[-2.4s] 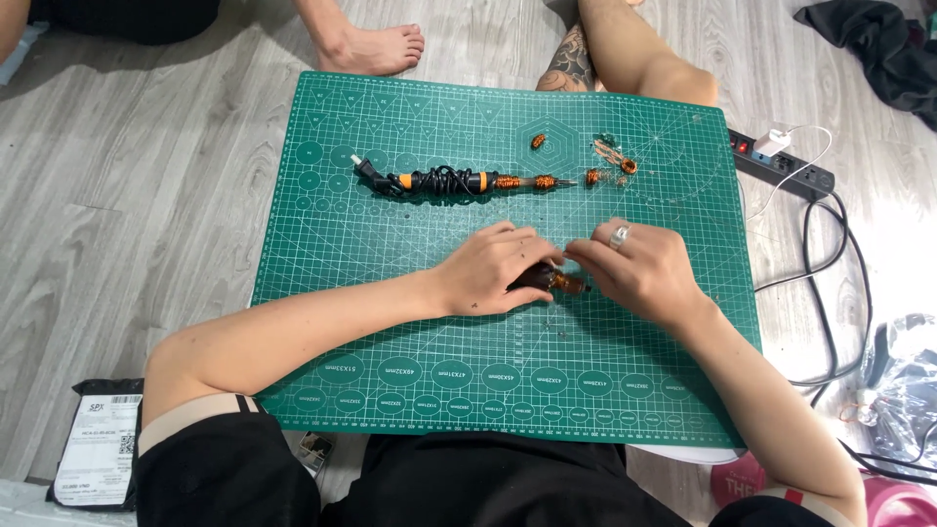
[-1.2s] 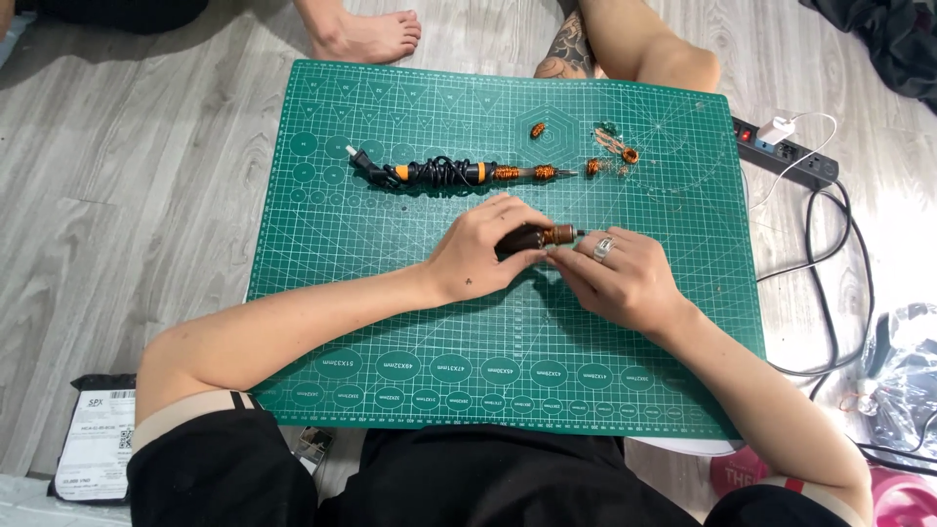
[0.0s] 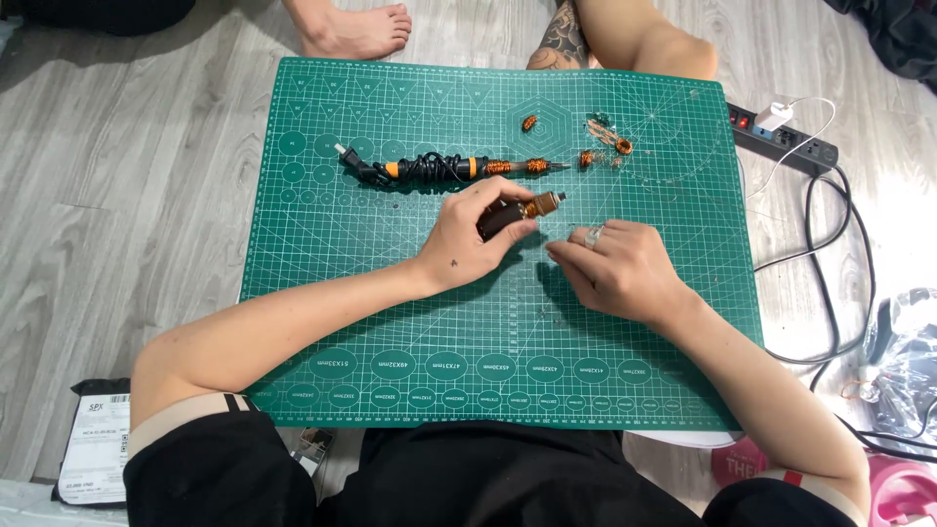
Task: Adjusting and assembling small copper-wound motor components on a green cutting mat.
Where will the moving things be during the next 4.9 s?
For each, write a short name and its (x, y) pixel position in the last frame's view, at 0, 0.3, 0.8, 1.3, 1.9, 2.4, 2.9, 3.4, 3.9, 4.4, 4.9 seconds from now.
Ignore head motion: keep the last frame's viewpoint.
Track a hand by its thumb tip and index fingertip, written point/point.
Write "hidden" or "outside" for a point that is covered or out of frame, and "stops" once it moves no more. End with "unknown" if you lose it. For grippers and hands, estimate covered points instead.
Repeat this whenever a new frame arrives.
dark motor armature with copper commutator: (520, 212) (532, 241) (531, 240) (526, 228) (500, 213) (498, 202) (527, 263) (531, 289) (514, 230) (529, 257) (526, 238)
left hand: (538, 223)/(534, 197) (542, 252)/(550, 235) (546, 258)/(545, 232) (526, 228)/(538, 216) (523, 215)/(519, 219) (517, 199)/(514, 207) (544, 283)/(546, 250) (538, 308)/(560, 260) (535, 245)/(520, 217) (545, 277)/(545, 244) (543, 252)/(537, 228)
right hand: (558, 241)/(556, 250) (572, 228)/(566, 230) (553, 250)/(557, 258) (555, 245)/(547, 251) (570, 234)/(547, 236) (581, 249)/(557, 272) (593, 208)/(569, 209) (588, 211)/(568, 214) (581, 244)/(560, 262) (572, 227)/(563, 225) (561, 241)/(559, 250)

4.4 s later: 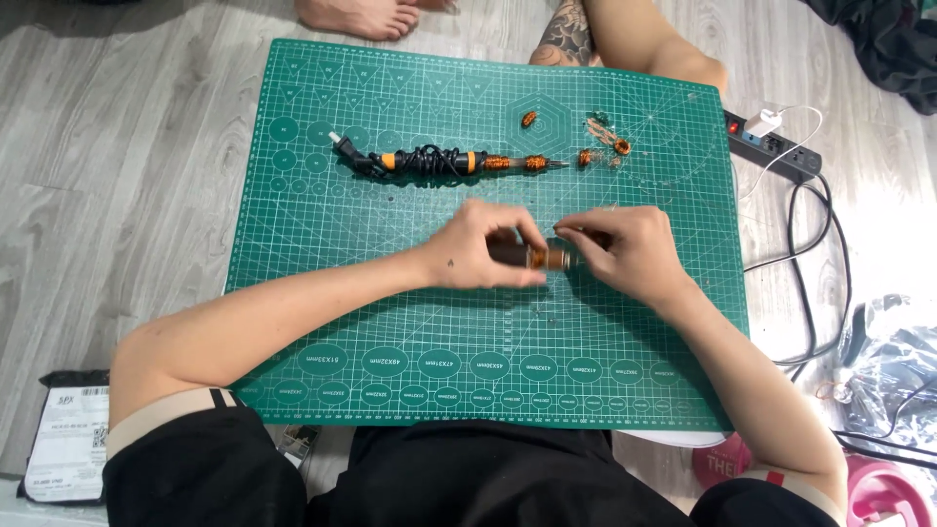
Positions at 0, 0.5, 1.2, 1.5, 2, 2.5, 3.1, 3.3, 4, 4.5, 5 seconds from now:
dark motor armature with copper commutator: (527, 256) (525, 238) (527, 262) (530, 246) (521, 220) (526, 241) (512, 214) (509, 209) (527, 272) (528, 250) (522, 235)
left hand: (543, 277)/(543, 243) (542, 251)/(536, 227) (535, 283)/(538, 238) (544, 260)/(540, 239) (541, 235)/(532, 211) (535, 257)/(533, 235) (524, 225)/(523, 208) (522, 217)/(519, 203) (537, 286)/(540, 266) (542, 269)/(540, 249) (536, 255)/(530, 224)
right hand: (571, 228)/(562, 225) (561, 241)/(559, 250) (561, 227)/(562, 233) (559, 240)/(557, 250) (561, 240)/(551, 241) (561, 250)/(546, 249) (573, 227)/(566, 231) (577, 222)/(567, 227) (560, 223)/(545, 222) (570, 230)/(558, 238) (561, 235)/(547, 237)

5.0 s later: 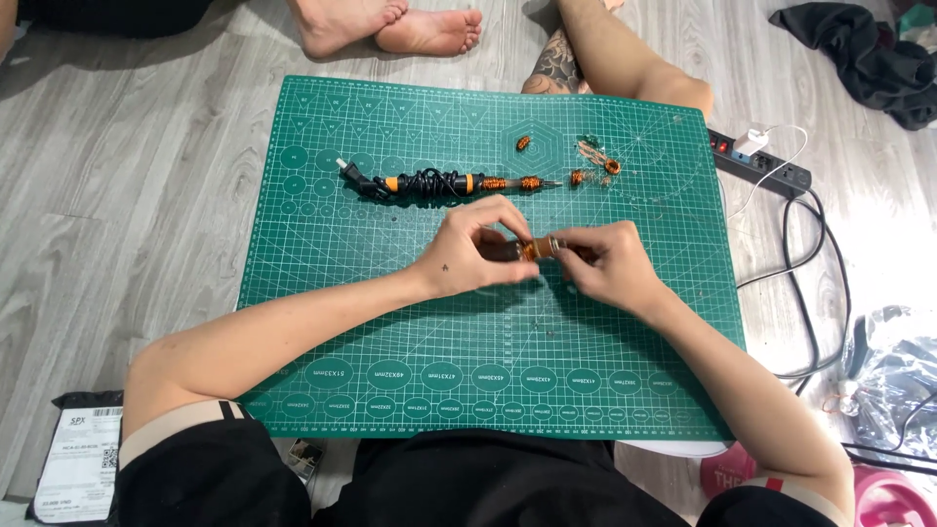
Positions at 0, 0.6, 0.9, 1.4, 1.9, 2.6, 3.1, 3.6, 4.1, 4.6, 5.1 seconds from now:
dark motor armature with copper commutator: (521, 250) (532, 282) (530, 273) (514, 233) (514, 228) (534, 274) (524, 231) (528, 241) (534, 268) (532, 252) (530, 245)
left hand: (535, 269)/(529, 240) (529, 297)/(540, 262) (527, 288)/(546, 265) (522, 246)/(530, 222) (521, 236)/(528, 213) (538, 291)/(555, 267) (534, 239)/(542, 214) (526, 233)/(545, 228) (543, 286)/(557, 244) (536, 262)/(555, 236) (533, 253)/(553, 235)
right hand: (559, 250)/(545, 252) (561, 241)/(558, 246) (592, 222)/(564, 227) (583, 241)/(557, 242) (572, 263)/(536, 266) (576, 227)/(561, 224) (565, 246)/(549, 252) (569, 238)/(555, 249) (572, 223)/(570, 228) (586, 214)/(583, 219) (615, 198)/(607, 206)

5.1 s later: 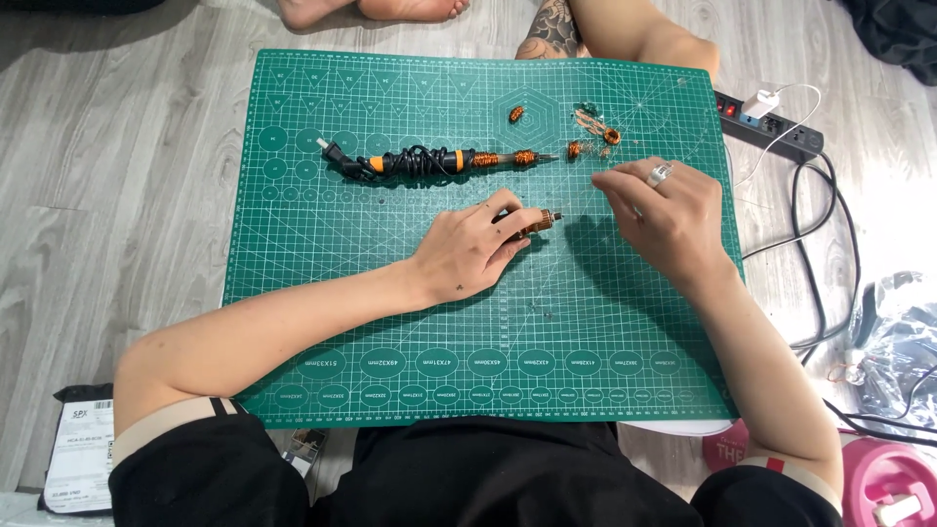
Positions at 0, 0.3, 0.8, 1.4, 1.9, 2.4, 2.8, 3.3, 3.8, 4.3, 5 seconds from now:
dark motor armature with copper commutator: (523, 225) (522, 225) (511, 204) (493, 184) (522, 281) (528, 254) (500, 204) (505, 216) (521, 260) (517, 236) (500, 206)
left hand: (525, 235)/(546, 214) (526, 233)/(545, 213) (513, 213)/(531, 197) (508, 192)/(508, 165) (524, 295)/(546, 274) (540, 270)/(547, 237) (515, 213)/(524, 183) (521, 224)/(529, 198) (533, 279)/(541, 247) (527, 250)/(540, 217) (515, 217)/(516, 198)
right hand: (612, 173)/(603, 182) (654, 155)/(629, 169) (648, 199)/(628, 229) (579, 241)/(569, 271) (601, 189)/(559, 193) (651, 207)/(591, 206) (609, 196)/(576, 187) (583, 226)/(557, 239) (553, 208)/(545, 217) (541, 222)/(548, 236) (549, 202)/(549, 215)

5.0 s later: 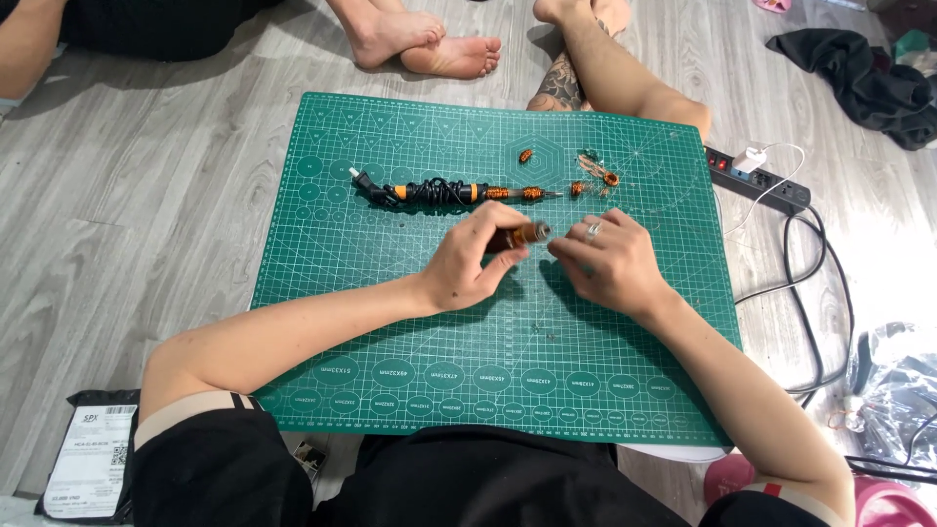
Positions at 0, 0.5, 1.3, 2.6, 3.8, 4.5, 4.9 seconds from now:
dark motor armature with copper commutator: (514, 237) (531, 269) (526, 255) (522, 252) (519, 245) (522, 272) (518, 243)
left hand: (528, 247)/(529, 231) (540, 276)/(550, 261) (538, 265)/(534, 248) (533, 262)/(532, 245) (531, 255)/(533, 238) (539, 283)/(543, 245) (529, 251)/(524, 234)
right hand: (558, 236)/(557, 248) (580, 222)/(579, 230) (553, 257)/(554, 270) (546, 255)/(547, 269) (555, 261)/(549, 263) (552, 254)/(551, 256) (550, 251)/(546, 255)

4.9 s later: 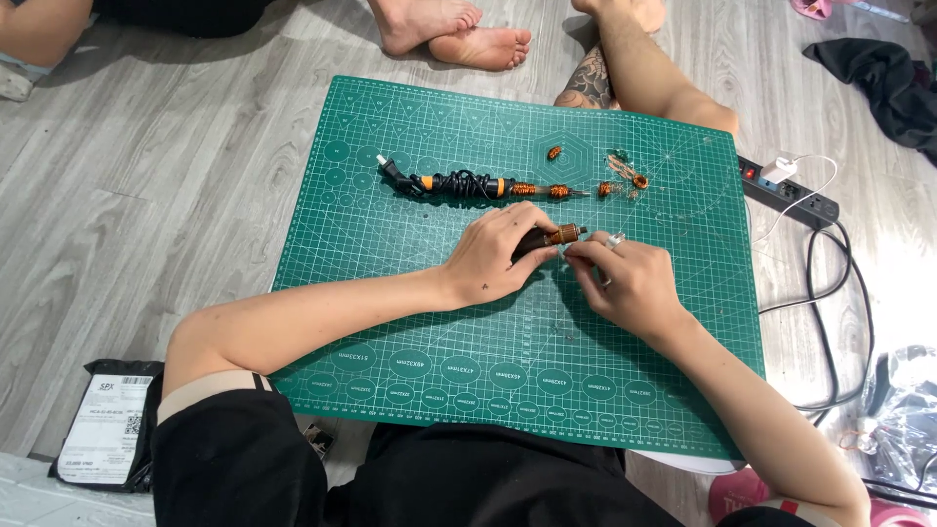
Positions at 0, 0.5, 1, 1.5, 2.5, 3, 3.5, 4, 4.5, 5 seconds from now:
dark motor armature with copper commutator: (546, 240) (557, 269) (556, 282) (553, 273) (550, 245) (544, 238) (555, 281) (548, 265) (552, 253) (551, 273)
left hand: (556, 249)/(553, 231) (564, 286)/(566, 270) (564, 296)/(567, 282) (560, 289)/(565, 253) (559, 254)/(558, 241) (555, 246)/(554, 231) (561, 293)/(570, 262) (560, 278)/(556, 267) (555, 270)/(553, 257) (562, 292)/(564, 265)
right hand: (579, 251)/(574, 254) (575, 264)/(571, 264) (584, 261)/(588, 260) (587, 257)/(588, 267) (574, 264)/(566, 266) (574, 268)/(558, 265) (587, 241)/(586, 247) (582, 270)/(570, 276) (587, 272)/(576, 258) (585, 260)/(581, 260)

